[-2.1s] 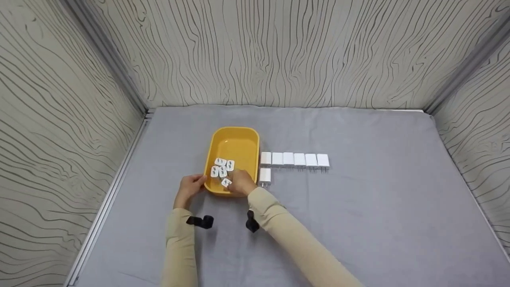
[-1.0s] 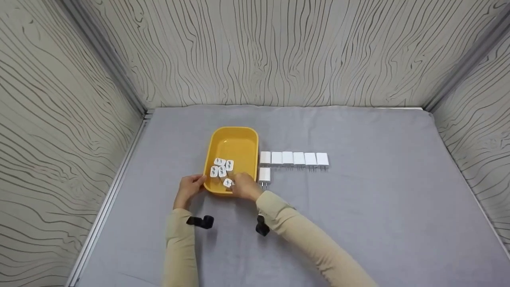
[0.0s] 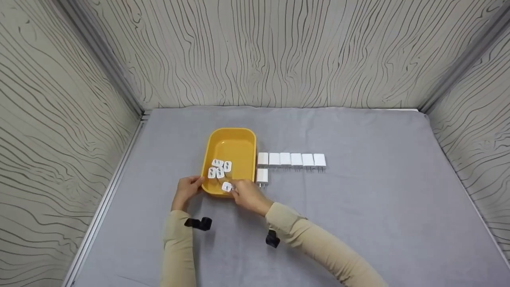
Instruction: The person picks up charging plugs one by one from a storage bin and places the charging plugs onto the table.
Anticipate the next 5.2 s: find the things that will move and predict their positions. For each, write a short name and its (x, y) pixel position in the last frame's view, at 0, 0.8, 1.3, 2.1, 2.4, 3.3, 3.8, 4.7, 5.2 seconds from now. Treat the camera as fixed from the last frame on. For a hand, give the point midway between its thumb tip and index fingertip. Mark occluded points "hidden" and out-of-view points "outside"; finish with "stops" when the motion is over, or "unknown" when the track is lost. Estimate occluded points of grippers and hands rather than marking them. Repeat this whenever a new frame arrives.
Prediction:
white charging plug: (227, 187) (232, 187) (239, 183) (251, 179) (257, 178) (265, 181) (270, 178) (273, 176) (273, 176)
right hand: (236, 197) (239, 195) (247, 191) (259, 187) (266, 187) (274, 188) (279, 188) (283, 186) (282, 186)

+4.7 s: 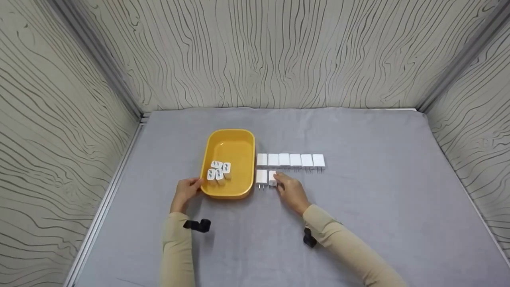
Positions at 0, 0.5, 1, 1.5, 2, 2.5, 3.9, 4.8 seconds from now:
right hand: (282, 187) (281, 187) (282, 188) (281, 190) (278, 193) (272, 194) (256, 193) (250, 192)

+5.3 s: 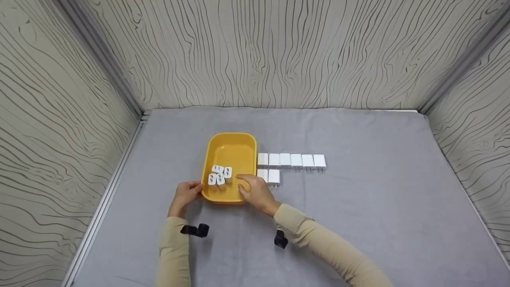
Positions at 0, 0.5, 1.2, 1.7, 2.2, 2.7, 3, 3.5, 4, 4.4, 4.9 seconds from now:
right hand: (244, 188) (237, 185) (234, 182) (233, 180) (233, 179) (236, 180) (237, 182) (238, 185) (239, 190) stops

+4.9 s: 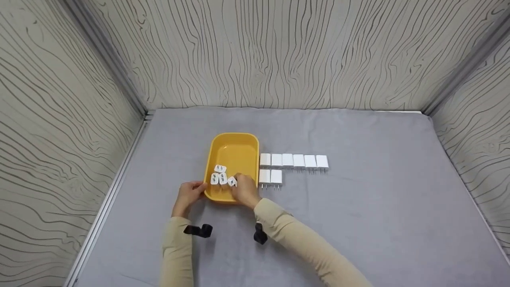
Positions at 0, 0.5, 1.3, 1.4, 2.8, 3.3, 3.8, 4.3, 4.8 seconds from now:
white charging plug: (232, 182) (232, 185) (239, 185) (241, 183) (258, 179) (262, 180) (272, 182) (279, 186) (283, 186)
right hand: (240, 193) (239, 194) (246, 193) (248, 191) (264, 186) (269, 188) (278, 189) (286, 193) (290, 194)

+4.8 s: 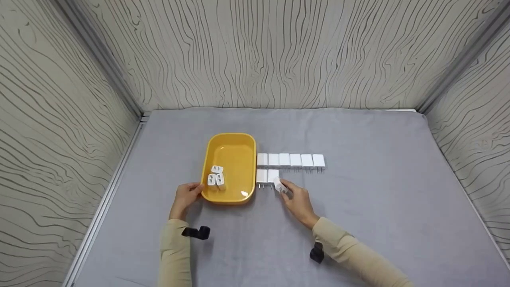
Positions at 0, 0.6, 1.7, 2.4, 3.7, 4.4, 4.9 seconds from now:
white charging plug: (280, 186) (284, 182) (283, 177) stops
right hand: (287, 193) (292, 190) (292, 188) (291, 186) (283, 192) (276, 193) (265, 194)

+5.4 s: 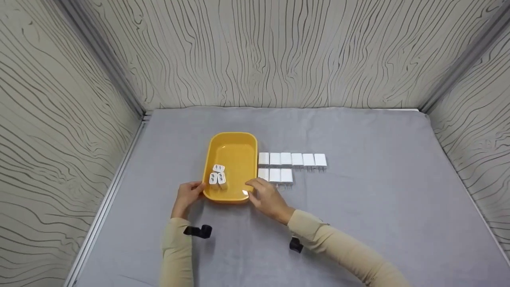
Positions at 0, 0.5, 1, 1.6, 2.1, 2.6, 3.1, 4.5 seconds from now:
right hand: (253, 195) (245, 195) (238, 190) (232, 188) (229, 187) (227, 187) (226, 186) (233, 197)

